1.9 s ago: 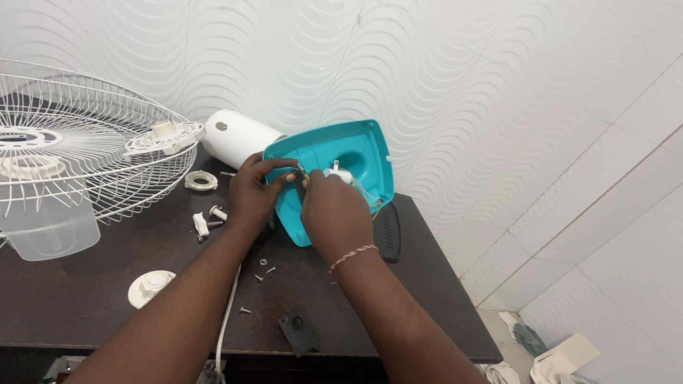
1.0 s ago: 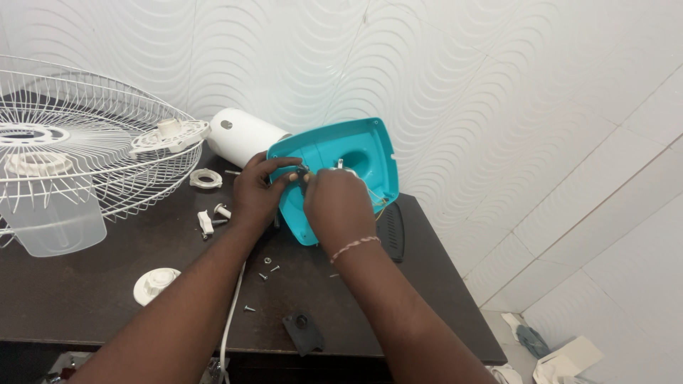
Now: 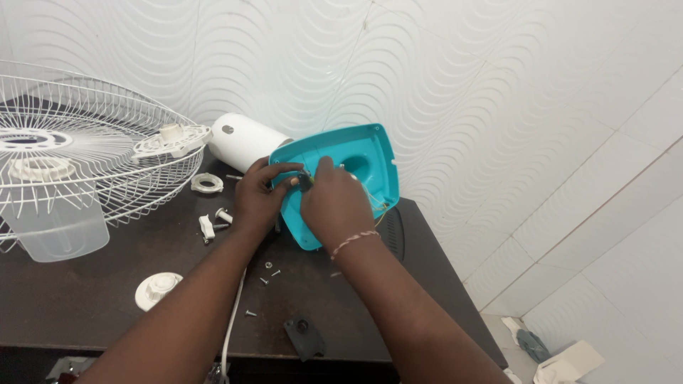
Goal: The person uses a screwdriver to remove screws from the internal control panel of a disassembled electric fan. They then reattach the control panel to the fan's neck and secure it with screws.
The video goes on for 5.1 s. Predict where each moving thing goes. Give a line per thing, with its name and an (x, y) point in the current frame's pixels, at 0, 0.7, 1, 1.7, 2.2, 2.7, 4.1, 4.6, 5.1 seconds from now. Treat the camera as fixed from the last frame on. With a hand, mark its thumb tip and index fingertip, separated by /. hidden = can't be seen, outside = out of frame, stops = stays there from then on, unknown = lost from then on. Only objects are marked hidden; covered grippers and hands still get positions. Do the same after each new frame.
yellow screwdriver: (312, 179) (313, 178) (317, 181) (316, 181) (320, 186) (318, 179) (322, 189) (326, 202) (322, 243)
left hand: (298, 183)/(299, 164) (297, 183)/(298, 164) (294, 182)/(276, 155) (299, 183)/(281, 147) (299, 186)/(281, 148) (299, 186)/(284, 148) (301, 192)/(284, 155) stops
right hand: (308, 185)/(322, 177) (309, 177)/(329, 180) (309, 180)/(321, 180) (309, 183)/(322, 183) (310, 186)/(334, 187) (317, 177)/(332, 201) (322, 188)/(323, 208) (315, 200)/(328, 207) (318, 250)/(317, 237)

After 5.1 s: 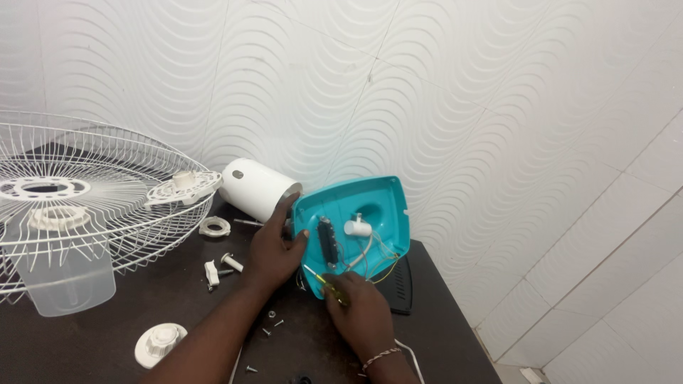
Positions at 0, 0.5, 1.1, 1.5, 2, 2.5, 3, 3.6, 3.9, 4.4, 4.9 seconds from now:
teal fan base with neck: (350, 230) (350, 232) (346, 232) (349, 234) (350, 233) (351, 233) (353, 238) (360, 242) (375, 248) (395, 253) (391, 251)
yellow screwdriver: (329, 286) (337, 302) (337, 302) (337, 302) (334, 311) (314, 321) stops
left hand: (305, 235)/(295, 194) (304, 227)/(295, 197) (297, 222)/(290, 190) (301, 222)/(295, 190) (302, 219)/(295, 191) (306, 228)/(295, 204) (307, 227)/(299, 204) (311, 230)/(306, 206) (335, 248)/(322, 218) (345, 282)/(359, 241) (342, 291)/(358, 239)
right hand: (325, 292)/(324, 278) (356, 275)/(364, 279) (358, 301)/(366, 292) (359, 282)/(365, 278) (335, 318)/(340, 307) (355, 287)/(374, 287) (408, 289)/(411, 286) (427, 252)/(428, 249) (426, 260)/(435, 246) (384, 266)/(417, 243) (344, 304)/(417, 238)

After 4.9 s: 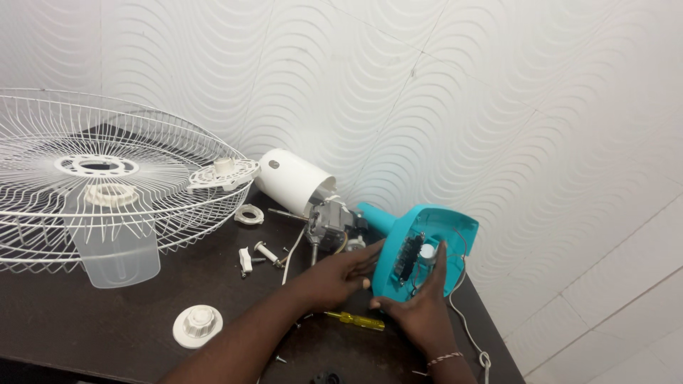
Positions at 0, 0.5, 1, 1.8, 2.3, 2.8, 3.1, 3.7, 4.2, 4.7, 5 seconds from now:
teal fan base with neck: (420, 253) (425, 243) (442, 246) (451, 253) (450, 252) (452, 248) (450, 243) (440, 235) (435, 230) (426, 220) (426, 222)
yellow screwdriver: (350, 319) (350, 319) (350, 319) (350, 319) (350, 319) (350, 319) (350, 319) (350, 319) (350, 319) (345, 322) (374, 299)
left hand: (368, 289)/(387, 238) (365, 282)/(381, 245) (369, 276)/(379, 250) (338, 227)/(337, 206) (354, 241)/(349, 220) (367, 257)/(358, 220) (372, 270)/(376, 225) (374, 250)/(366, 224) (374, 243)/(365, 222) (368, 238)/(357, 225) (367, 237)/(358, 225)
right hand: (369, 302)/(448, 241) (397, 290)/(446, 246) (426, 279)/(460, 252) (482, 295)/(481, 282) (477, 293)/(480, 277) (472, 284)/(502, 288) (469, 280)/(506, 291) (449, 284)/(498, 273) (450, 284)/(485, 264) (371, 340)/(376, 321) (393, 313)/(400, 301)

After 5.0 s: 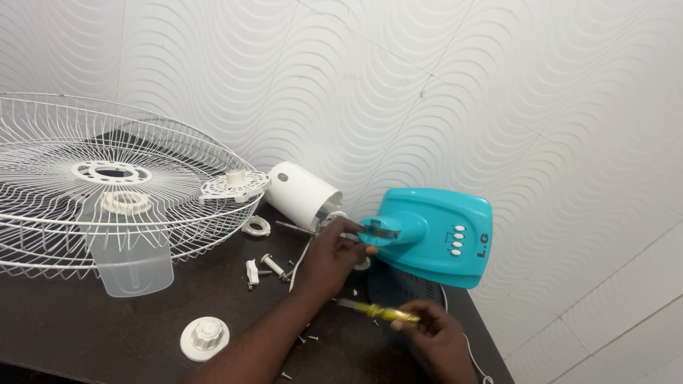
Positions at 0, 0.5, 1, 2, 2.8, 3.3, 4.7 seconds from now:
yellow screwdriver: (380, 311) (441, 272) (405, 266) (438, 253) (456, 253) (418, 251) (397, 262)
left hand: (372, 248)/(363, 234) (376, 249)/(366, 234) (381, 253)/(367, 237) (384, 255)/(370, 235) (383, 256)/(370, 236) (382, 258)/(370, 237) (382, 262)/(376, 240)
right hand: (393, 324)/(400, 312) (444, 287)/(459, 274) (402, 279)/(409, 255) (451, 259)/(452, 248) (481, 249)/(470, 242) (424, 253)/(427, 246) (398, 278)/(404, 253)

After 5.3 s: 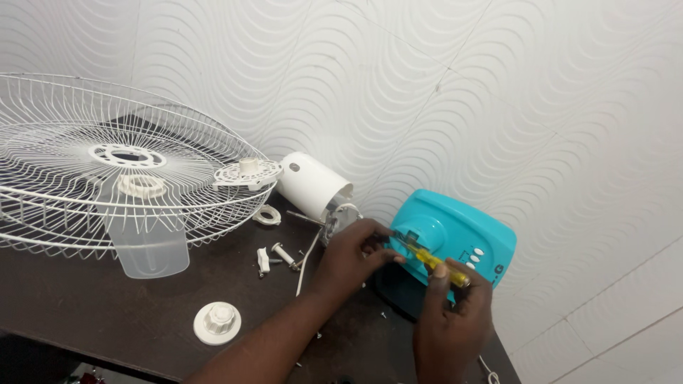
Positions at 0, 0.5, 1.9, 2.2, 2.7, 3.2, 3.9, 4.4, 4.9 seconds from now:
yellow screwdriver: (433, 261) (413, 256) (427, 263) (423, 260) (427, 258) (416, 261) (424, 258) (432, 257) (461, 275)
right hand: (439, 267)/(450, 263) (406, 266)/(416, 247) (430, 273)/(441, 264) (420, 265)/(432, 256) (432, 263)/(439, 259) (410, 268)/(419, 252) (426, 260)/(434, 256) (440, 261)/(445, 256) (484, 279)/(483, 274)

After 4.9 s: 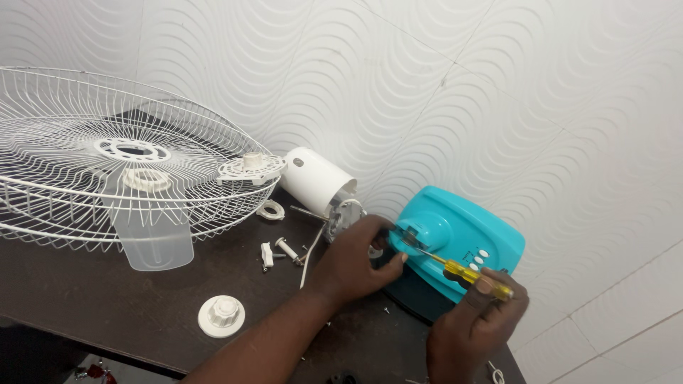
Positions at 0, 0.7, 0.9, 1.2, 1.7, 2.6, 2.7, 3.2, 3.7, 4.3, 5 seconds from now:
yellow screwdriver: (465, 274) (447, 257) (461, 255) (464, 256) (449, 256) (453, 284) (444, 286) (436, 286) (435, 291) (421, 276) (426, 275)
left hand: (403, 259)/(390, 231) (402, 260)/(388, 234) (400, 259)/(388, 229) (397, 258)/(388, 230) (398, 260)/(388, 231) (386, 244)/(378, 213) (385, 243)/(378, 211) (386, 254)/(373, 222) (375, 237)/(369, 219) (375, 240)/(361, 216) (365, 229)/(352, 204)
right hand: (489, 278)/(488, 274) (462, 258)/(462, 257) (483, 254)/(475, 258) (483, 254)/(477, 258) (464, 253)/(460, 255) (467, 291)/(469, 280) (463, 294)/(463, 281) (460, 286)/(454, 278) (460, 288)/(452, 283) (425, 280)/(434, 272) (439, 280)/(440, 272)

